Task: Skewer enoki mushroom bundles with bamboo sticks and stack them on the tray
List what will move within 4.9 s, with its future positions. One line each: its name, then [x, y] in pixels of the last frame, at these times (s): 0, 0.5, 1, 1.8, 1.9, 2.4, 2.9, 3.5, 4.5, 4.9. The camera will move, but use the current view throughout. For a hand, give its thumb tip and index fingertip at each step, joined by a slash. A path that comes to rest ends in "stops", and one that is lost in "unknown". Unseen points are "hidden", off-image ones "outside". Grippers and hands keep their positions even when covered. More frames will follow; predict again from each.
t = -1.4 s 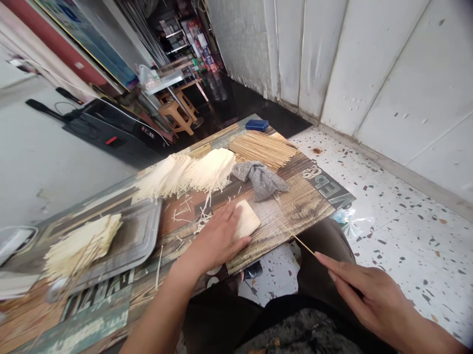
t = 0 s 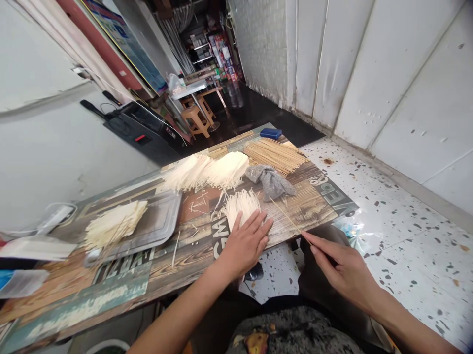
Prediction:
enoki mushroom bundle: [242, 211] [232, 220] stops
bamboo skewer: [290, 220] [276, 235] [263, 261] [262, 260] [262, 259] [262, 258] [260, 256] [258, 254] [255, 251] [253, 251]
left hand: [268, 237]/[274, 220] [213, 247]/[227, 230] [233, 259]/[231, 236] [237, 261]/[236, 237] stops
right hand: [316, 249]/[301, 233] [302, 260]/[286, 244] [302, 287]/[279, 272] [301, 284]/[278, 270] [301, 284]/[278, 269] [302, 283]/[278, 269] [301, 279]/[276, 265] [303, 271]/[275, 262] [292, 268]/[271, 258] [289, 268]/[267, 258]

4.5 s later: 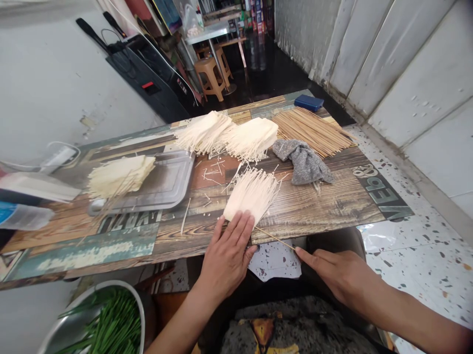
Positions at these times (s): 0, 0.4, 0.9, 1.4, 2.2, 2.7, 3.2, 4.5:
bamboo skewer: [275, 238] [273, 237] [272, 236] [268, 234] [264, 231] [261, 230] [264, 230] [257, 227]
left hand: [254, 244]/[255, 219] [252, 244]/[256, 218] [251, 244]/[257, 217] [251, 244]/[255, 218] [251, 244]/[255, 217] [254, 247]/[249, 214] [240, 241]/[239, 213] [240, 241]/[238, 211]
right hand: [318, 266]/[295, 251] [314, 264]/[291, 249] [312, 263]/[287, 248] [307, 258]/[283, 245] [296, 253]/[275, 240] [292, 249]/[271, 237] [306, 256]/[278, 239] [295, 251]/[267, 234]

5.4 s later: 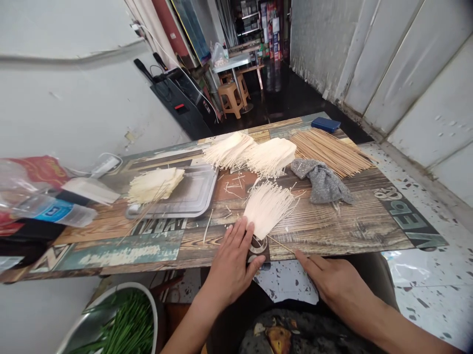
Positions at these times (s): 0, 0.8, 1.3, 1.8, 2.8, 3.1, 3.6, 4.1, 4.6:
enoki mushroom bundle: [267, 209] [267, 174] [275, 209] [288, 187] [274, 212] [274, 210] [221, 160] [113, 173] [151, 182]
bamboo skewer: [279, 243] [301, 173] [315, 220] [340, 195] [287, 243] [284, 239] [234, 136] [112, 163] hidden
left hand: [260, 255]/[255, 224] [235, 204]/[212, 173] [257, 211]/[256, 190] [252, 196]/[241, 171] [267, 260]/[270, 230] [267, 259]/[268, 228] [224, 236]/[223, 217] [232, 240]/[223, 215] [230, 239]/[228, 220]
right hand: [325, 272]/[299, 253] [336, 189]/[321, 188] [341, 243]/[325, 240] [386, 225]/[359, 217] [330, 269]/[299, 247] [322, 264]/[294, 243] [257, 142]/[255, 145] [113, 170]/[125, 171] [176, 201]/[185, 198]

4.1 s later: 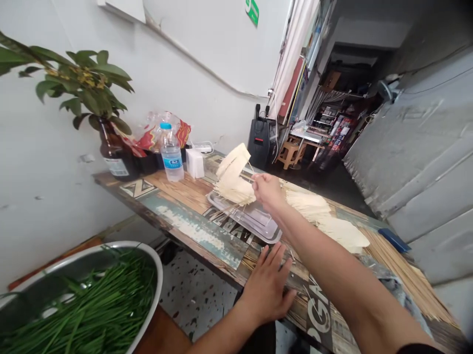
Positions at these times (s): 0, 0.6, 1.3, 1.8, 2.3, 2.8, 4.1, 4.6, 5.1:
enoki mushroom bundle: [232, 169] [236, 187] stops
enoki mushroom bundle: hidden [339, 232] [339, 232] [338, 235] [338, 235] [342, 220] [339, 292] stops
bamboo skewer: hidden hidden hidden hidden [463, 321] [461, 351] [405, 352] outside outside
left hand: [296, 294]/[294, 261] [288, 290]/[292, 268] [322, 269]/[320, 268] [358, 242]/[351, 223] [353, 237]/[350, 230] [365, 224]/[352, 220] [360, 323]/[355, 287] stops
right hand: [250, 174]/[249, 177] [263, 221]/[264, 220] unknown

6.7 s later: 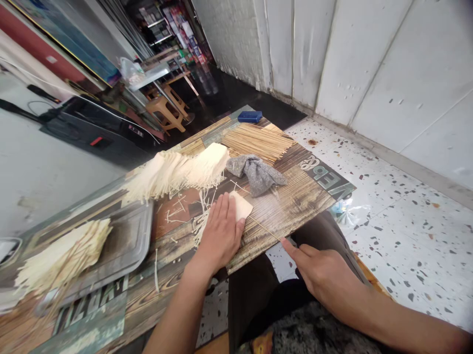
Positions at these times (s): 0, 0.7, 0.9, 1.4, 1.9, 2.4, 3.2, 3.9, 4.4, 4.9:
enoki mushroom bundle: [231, 210] [230, 210] [229, 211] [229, 213] [226, 214] [225, 213] [221, 216] stops
left hand: [242, 220]/[235, 196] [242, 220]/[235, 197] [243, 220]/[234, 197] [242, 220]/[233, 200] [243, 220]/[237, 199] [241, 222]/[238, 198] [254, 237]/[248, 212] [253, 238]/[248, 212] [252, 239]/[244, 211] [257, 230]/[237, 205]
right hand: [303, 258]/[283, 240] [301, 258]/[280, 238] [303, 262]/[282, 240] [302, 265]/[280, 241] [299, 259]/[278, 239] [300, 259]/[276, 238] [296, 258]/[275, 239] [292, 257]/[270, 237] [289, 253]/[269, 235] [298, 257]/[276, 241]

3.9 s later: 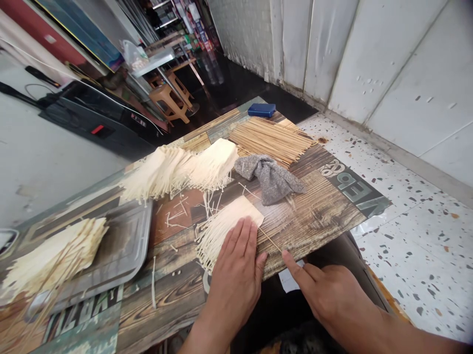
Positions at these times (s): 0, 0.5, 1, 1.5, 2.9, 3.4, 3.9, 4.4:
left hand: [264, 254]/[260, 224] [263, 256]/[255, 222] [269, 245]/[247, 213] [270, 248]/[251, 213] [263, 240]/[245, 211] stops
right hand: [311, 282]/[285, 256] [307, 277]/[283, 252] [319, 285]/[293, 261] [318, 283]/[289, 258] [307, 290]/[283, 256] [303, 287]/[278, 253] [310, 280]/[282, 252] [311, 278]/[281, 249]

